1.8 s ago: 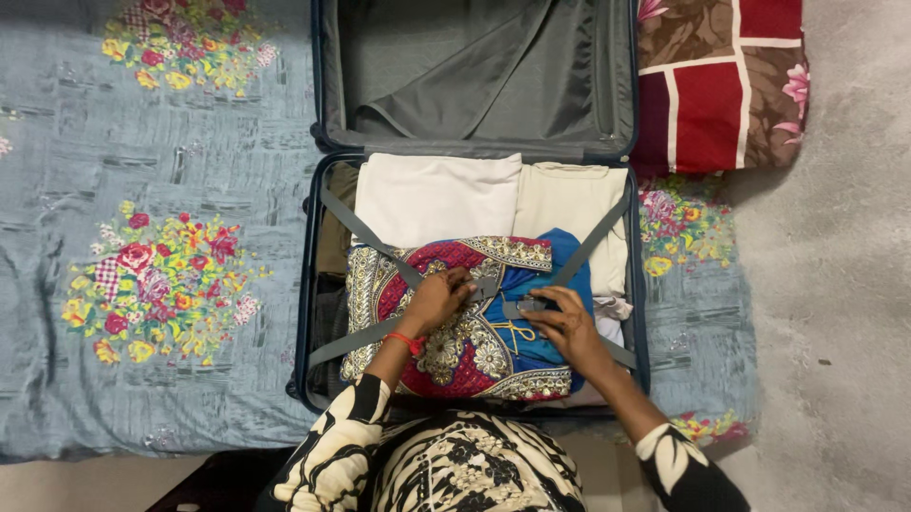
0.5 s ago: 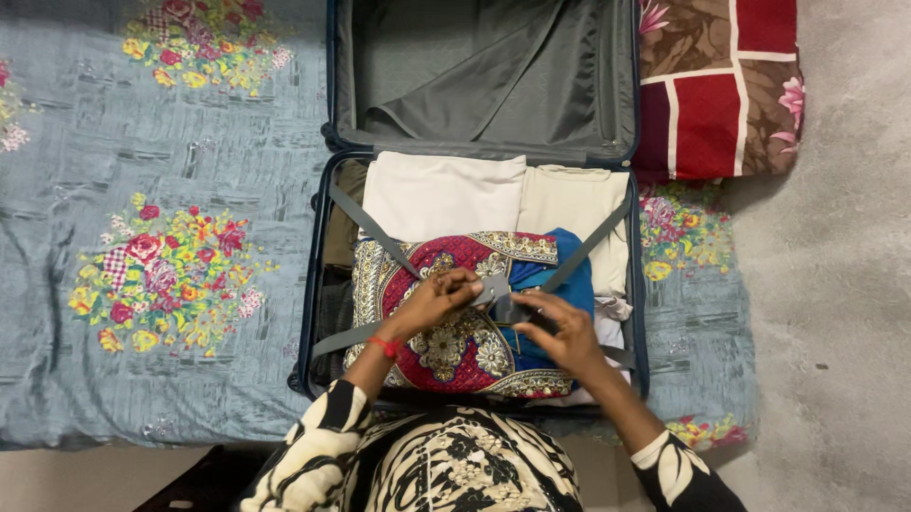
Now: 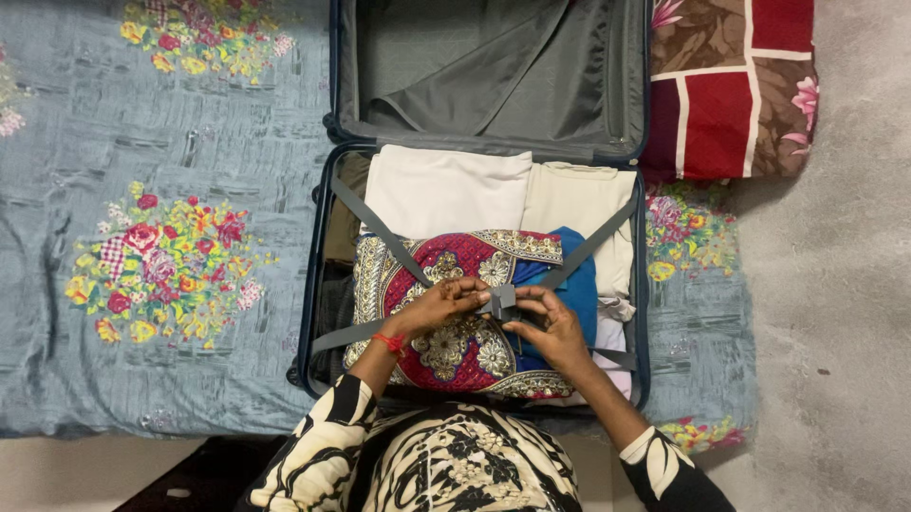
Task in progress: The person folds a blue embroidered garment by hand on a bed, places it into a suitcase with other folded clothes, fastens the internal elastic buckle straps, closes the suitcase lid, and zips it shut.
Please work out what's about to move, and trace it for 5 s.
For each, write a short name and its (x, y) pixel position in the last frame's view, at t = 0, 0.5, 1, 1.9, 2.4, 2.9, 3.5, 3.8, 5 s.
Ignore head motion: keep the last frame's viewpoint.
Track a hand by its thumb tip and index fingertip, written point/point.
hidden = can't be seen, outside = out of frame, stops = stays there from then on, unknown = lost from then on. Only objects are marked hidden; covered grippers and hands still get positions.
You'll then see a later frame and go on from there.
grey elastic strap with buckle half: (490, 300) (491, 304) (490, 307) (491, 337) (490, 305) (494, 311) (494, 313) (493, 314) (495, 322)
grey elastic strap with buckle half: (508, 300) (508, 304) (507, 305) (546, 291) (508, 309) (510, 311) (506, 313) stops
left hand: (485, 299)/(493, 302) (489, 303)/(498, 307) (488, 303)/(489, 316) (494, 332)/(492, 329) (486, 295)/(486, 291) (492, 303)/(490, 317) (492, 306)/(489, 314) (490, 307)/(491, 317) (496, 309)/(494, 321)
right hand: (507, 327)/(514, 293) (506, 330)/(514, 286) (503, 333)/(513, 291) (537, 311)/(543, 285) (515, 330)/(515, 310) (508, 333)/(523, 307) (501, 335)/(517, 298) stops

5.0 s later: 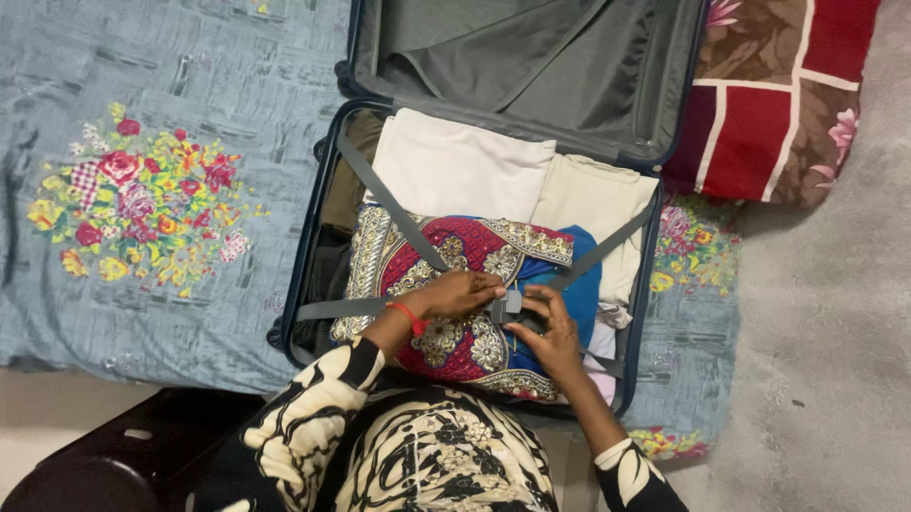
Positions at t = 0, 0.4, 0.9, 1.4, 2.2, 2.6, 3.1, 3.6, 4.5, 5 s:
grey elastic strap with buckle half: (500, 304) (497, 308) (488, 305) (493, 295) (496, 294) (497, 298) (496, 304) (495, 295) (461, 290) (445, 279)
grey elastic strap with buckle half: (514, 304) (510, 307) (504, 302) (511, 294) (522, 288) (514, 287) (506, 294) (522, 284) (533, 319) (532, 318)
left hand: (503, 291)/(498, 302) (499, 297)/(503, 290) (475, 299)/(480, 300) (495, 287)/(502, 289) (487, 289)/(495, 288) (492, 289)/(495, 299) (494, 296)/(493, 306) (492, 282)/(489, 290) (453, 287)/(459, 277) (433, 274)/(434, 269)
right hand: (506, 324)/(530, 287) (504, 330)/(510, 282) (499, 324)/(500, 283) (503, 320)/(509, 279) (537, 285)/(535, 287) (528, 283)/(521, 282) (514, 288)/(513, 291) (533, 285)/(531, 288) (536, 339)/(544, 304) (551, 330)/(555, 317)

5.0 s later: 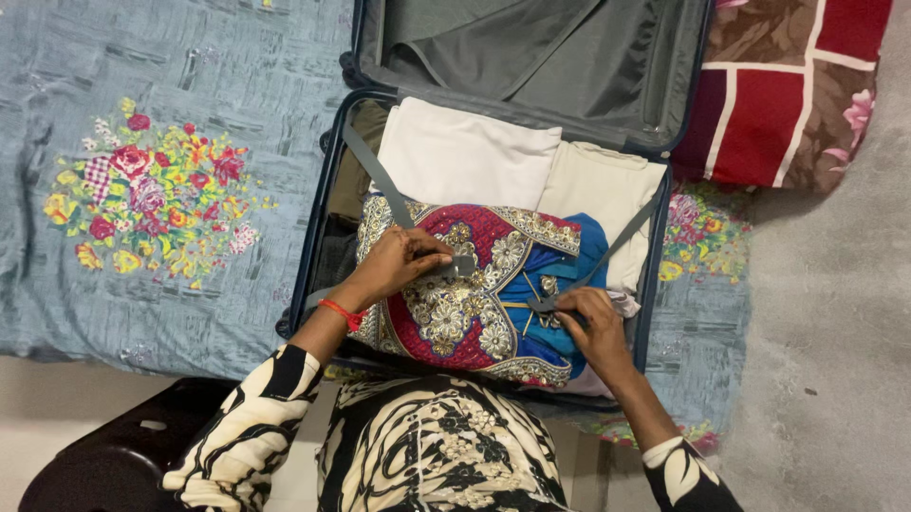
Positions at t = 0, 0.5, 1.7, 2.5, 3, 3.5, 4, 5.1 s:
grey elastic strap with buckle half: (458, 266) (509, 274) (514, 290) (515, 279) (520, 279) (518, 290) (512, 290) (504, 278)
grey elastic strap with buckle half: (542, 304) (530, 297) (538, 295) (546, 284) (538, 288) (538, 292) (531, 295) (520, 280)
left hand: (446, 260)/(448, 256) (499, 268)/(503, 274) (505, 284)/(503, 285) (506, 274)/(500, 275) (504, 274)/(505, 276) (513, 285)/(507, 291) (522, 301)/(504, 283) (500, 280)/(508, 269)
right hand: (561, 316)/(565, 304) (537, 306)/(544, 300) (535, 305)/(540, 300) (552, 299)/(558, 296) (542, 305)/(549, 302) (539, 305)/(545, 303) (531, 309)/(536, 304) (531, 289)/(533, 274)

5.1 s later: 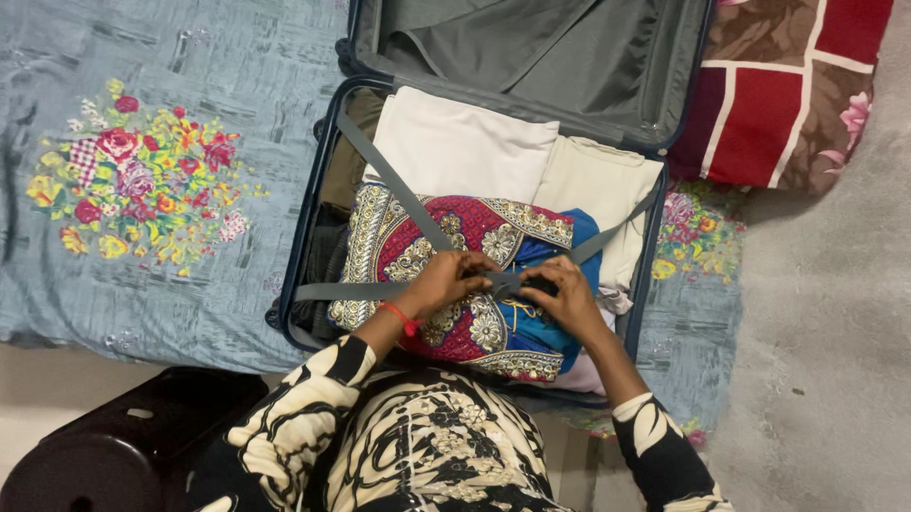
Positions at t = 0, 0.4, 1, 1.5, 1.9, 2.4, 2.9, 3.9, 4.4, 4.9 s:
grey elastic strap with buckle half: (495, 283) (502, 286) (461, 257) (452, 254) (451, 251) (466, 251) (508, 276) (503, 295) (504, 286) (505, 279)
grey elastic strap with buckle half: (512, 284) (517, 284) (511, 278) (510, 277) (519, 275) (556, 276) (535, 256) (515, 276) (515, 270) (525, 261)
left hand: (491, 285)/(500, 273) (494, 277)/(505, 267) (450, 269)/(453, 259) (442, 263)/(447, 234) (446, 262)/(441, 236) (452, 264)/(447, 252) (504, 284)/(495, 272) (501, 294)/(498, 278) (504, 286)/(496, 280) (507, 279)/(506, 264)
right hand: (523, 294)/(526, 278) (525, 290)/(517, 282) (527, 280)/(528, 272) (523, 280)/(525, 272) (527, 280)/(534, 267) (561, 296)/(545, 274) (532, 274)/(542, 259) (517, 273)/(507, 261) (514, 269)/(517, 265) (543, 268)/(543, 260)

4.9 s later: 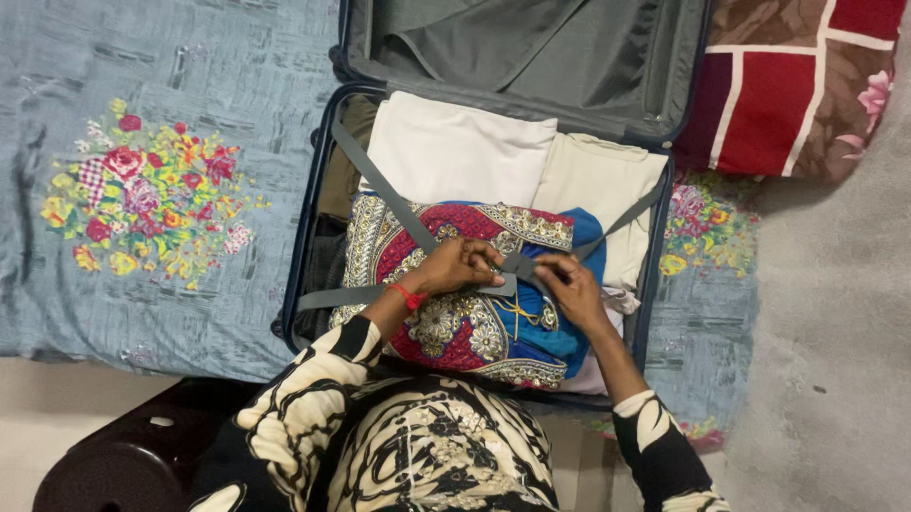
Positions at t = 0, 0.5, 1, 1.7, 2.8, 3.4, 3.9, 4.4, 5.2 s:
blue and red embroidered garment: (470, 292) (470, 292) (470, 292) (470, 292) (470, 292) (470, 292) (470, 292) (469, 314) (447, 325)
grey elastic strap with buckle half: (501, 284) (487, 280) (495, 280) (487, 277) (472, 296) stops
grey elastic strap with buckle half: (520, 266) (516, 260) (506, 263) (506, 280) (494, 301) stops
left hand: (500, 283)/(499, 269) (485, 245)/(484, 241) (489, 248)/(500, 237) (481, 226)/(480, 215) (465, 307)/(470, 270) (422, 398)/(462, 366) (424, 418)/(458, 376) (367, 390)/(392, 377) (444, 342)/(437, 279)
right hand: (537, 272)/(537, 263) (532, 265)/(526, 259) (520, 266)/(514, 262) (511, 279)/(511, 274) (552, 318)/(570, 287) (487, 405)/(468, 355) (482, 413)/(468, 361) (517, 415)/(515, 401) (459, 341)/(490, 290)

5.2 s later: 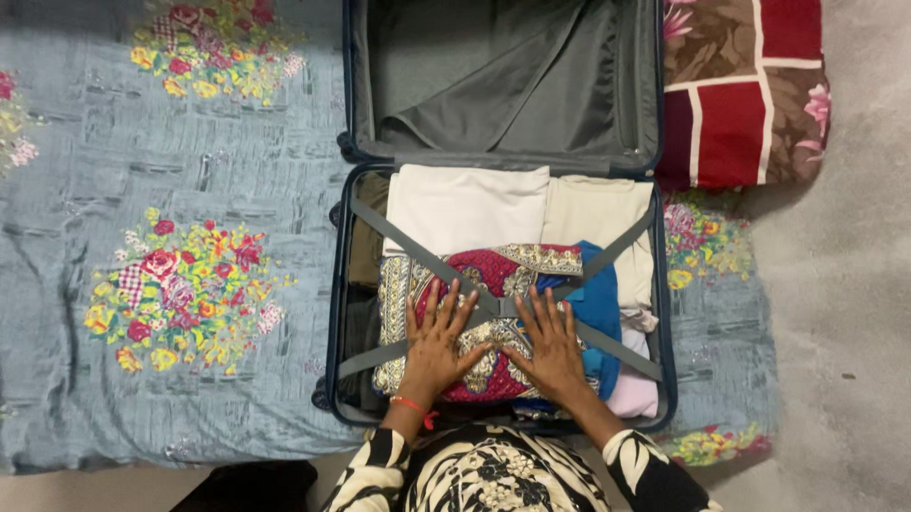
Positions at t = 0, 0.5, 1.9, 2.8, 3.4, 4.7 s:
blue and red embroidered garment: (498, 321) (498, 321) (483, 331) (479, 322) stops
left hand: (492, 345)/(475, 290) (484, 317)/(466, 269) (475, 258)/(438, 274) (468, 248)/(431, 258) (492, 295)/(483, 240) (484, 420)/(496, 360)
right hand: (503, 347)/(519, 295) (521, 311)/(541, 271) (511, 266)/(530, 262) (512, 250)/(537, 249) (517, 273)/(528, 229) (524, 386)/(539, 336)

